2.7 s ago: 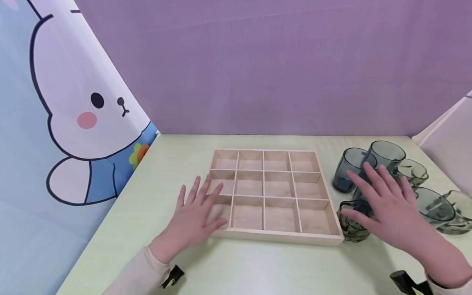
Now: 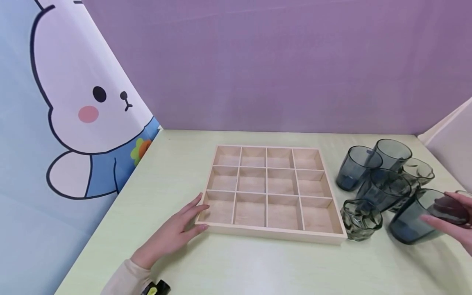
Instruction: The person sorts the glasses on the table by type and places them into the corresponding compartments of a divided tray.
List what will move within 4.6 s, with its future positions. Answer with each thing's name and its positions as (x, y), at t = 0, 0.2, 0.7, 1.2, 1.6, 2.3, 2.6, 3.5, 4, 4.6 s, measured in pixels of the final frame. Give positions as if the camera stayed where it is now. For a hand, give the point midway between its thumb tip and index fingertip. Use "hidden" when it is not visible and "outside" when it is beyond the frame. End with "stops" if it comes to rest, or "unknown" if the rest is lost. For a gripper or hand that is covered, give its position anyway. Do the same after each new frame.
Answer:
tall smooth blue-gray glass: hidden hidden hidden hidden (383, 187) (325, 178) (302, 175) (260, 162) (246, 153) (233, 143)

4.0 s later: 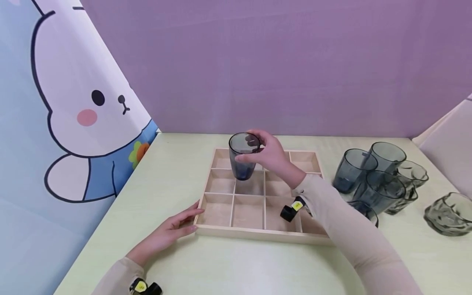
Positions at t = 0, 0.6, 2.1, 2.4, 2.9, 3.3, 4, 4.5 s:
tall smooth blue-gray glass: (244, 156) (231, 146) (223, 151) stops
right hand: (240, 144) (227, 138) (226, 147) (235, 153) (251, 158) (265, 161) (308, 162) (344, 159)

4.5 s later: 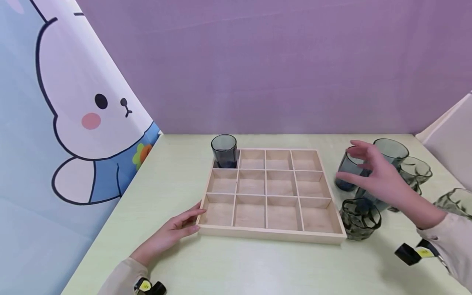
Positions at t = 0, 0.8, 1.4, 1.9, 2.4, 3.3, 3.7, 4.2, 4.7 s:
tall smooth blue-gray glass: (378, 194) (378, 194) (380, 190) (381, 191) (389, 184) (382, 172) (363, 167) (334, 164) (309, 162)
right hand: (345, 157) (381, 168) (380, 177) (381, 178) (391, 172) (380, 159) (360, 155) (330, 152) (302, 150)

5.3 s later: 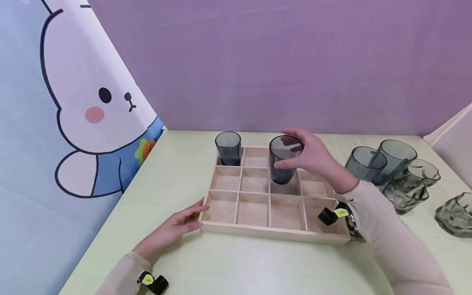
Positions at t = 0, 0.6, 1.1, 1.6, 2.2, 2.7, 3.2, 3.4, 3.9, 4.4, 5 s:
tall smooth blue-gray glass: (285, 159) (268, 150) (260, 145) (259, 150) stops
right hand: (278, 147) (260, 138) (252, 136) (252, 142) (252, 142) (253, 142) (268, 136) (275, 136) (296, 138) (319, 140) (346, 141)

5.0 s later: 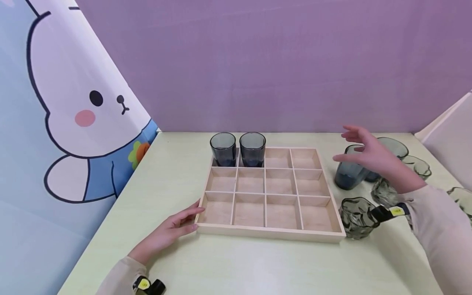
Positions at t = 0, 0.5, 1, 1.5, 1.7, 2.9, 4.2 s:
tall smooth blue-gray glass: (354, 168) (354, 168) (355, 167) (349, 165) (349, 166) (344, 157) (325, 146)
right hand: (339, 140) (363, 143) (364, 150) (352, 152) (351, 152) (342, 142) (323, 131)

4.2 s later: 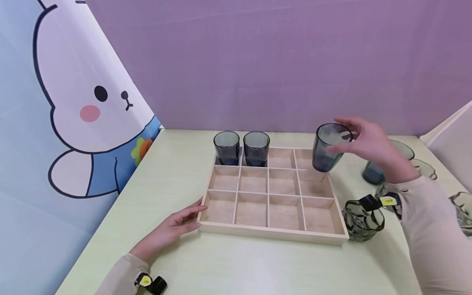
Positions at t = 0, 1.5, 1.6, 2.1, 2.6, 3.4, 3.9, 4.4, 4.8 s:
tall smooth blue-gray glass: (330, 147) (290, 146) (289, 147) (286, 151) stops
right hand: (328, 132) (289, 133) (287, 135) (284, 142) (285, 141) (306, 136) (328, 133) (353, 132) (372, 131)

